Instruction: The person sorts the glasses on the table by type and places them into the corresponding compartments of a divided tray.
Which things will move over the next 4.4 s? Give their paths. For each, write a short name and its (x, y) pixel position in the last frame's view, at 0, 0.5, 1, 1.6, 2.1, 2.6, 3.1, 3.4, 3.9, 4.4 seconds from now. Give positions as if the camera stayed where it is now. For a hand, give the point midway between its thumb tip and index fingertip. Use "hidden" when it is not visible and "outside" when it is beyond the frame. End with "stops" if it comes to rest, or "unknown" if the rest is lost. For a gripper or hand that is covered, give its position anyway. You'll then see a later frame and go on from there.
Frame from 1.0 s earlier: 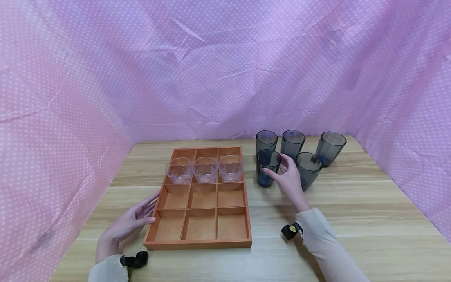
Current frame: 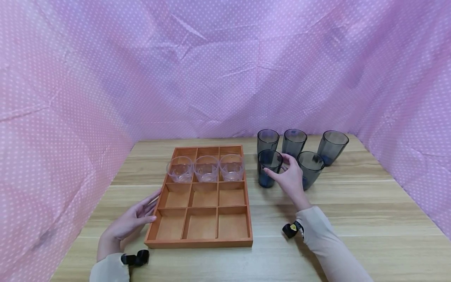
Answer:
smoky gray glass tumbler: (268, 168) (269, 171) (264, 167) (223, 173) (195, 179) (180, 178) (174, 181) (173, 184) (173, 187) (172, 191)
right hand: (272, 162) (272, 164) (267, 160) (223, 165) (193, 171) (177, 169) (170, 172) (170, 176) (170, 181) (169, 188)

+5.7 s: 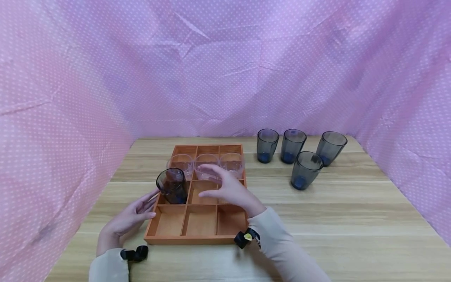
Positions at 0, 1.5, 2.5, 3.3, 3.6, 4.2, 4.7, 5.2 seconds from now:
smoky gray glass tumbler: (306, 170) (306, 170) (306, 170) (306, 170) (306, 170) (305, 169) (290, 167) (274, 167)
right hand: (195, 182) (296, 160) (317, 161) (313, 162) (311, 165) (310, 164) (293, 162) (277, 161)

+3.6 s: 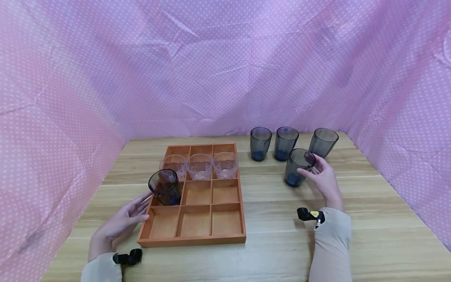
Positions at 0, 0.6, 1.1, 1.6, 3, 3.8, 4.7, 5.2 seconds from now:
smoky gray glass tumbler: (299, 167) (298, 167) (283, 165) (266, 165) (232, 171) (203, 174) (197, 181) (197, 183)
right hand: (303, 162) (302, 162) (285, 159) (270, 160) (234, 166) (203, 169) (195, 176) (195, 179)

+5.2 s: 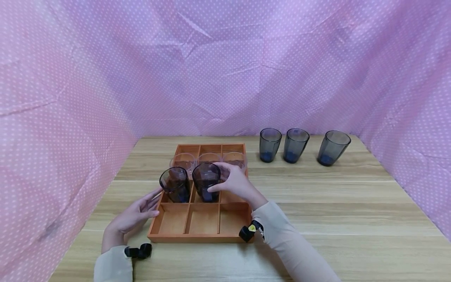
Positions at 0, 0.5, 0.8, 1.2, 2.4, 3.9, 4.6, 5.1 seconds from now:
right hand: (205, 178) (205, 182) (206, 182) (206, 182) (207, 178) (213, 185) (220, 183) (238, 173)

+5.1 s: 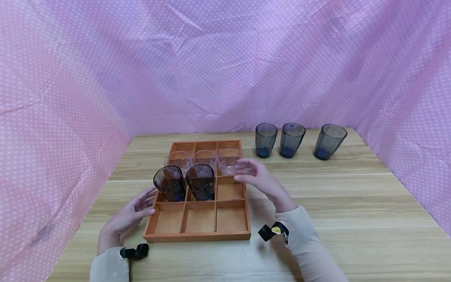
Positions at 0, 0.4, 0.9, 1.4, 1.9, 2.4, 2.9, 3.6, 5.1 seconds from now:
smoky gray glass tumbler: (265, 140) (265, 140) (265, 140) (265, 140) (265, 140) (264, 140) (262, 143) (258, 149) (231, 173)
right hand: (234, 170) (256, 155) (270, 143) (271, 137) (267, 133) (265, 132) (264, 135) (260, 139) (233, 164)

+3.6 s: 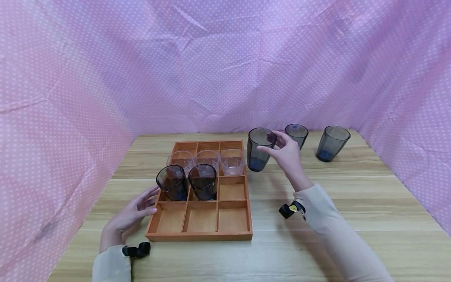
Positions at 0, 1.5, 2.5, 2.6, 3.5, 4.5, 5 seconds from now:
smoky gray glass tumbler: (260, 149) (233, 172) (233, 177) stops
right hand: (263, 139) (235, 164) (234, 171) (234, 172) (243, 170) (301, 148) (304, 139)

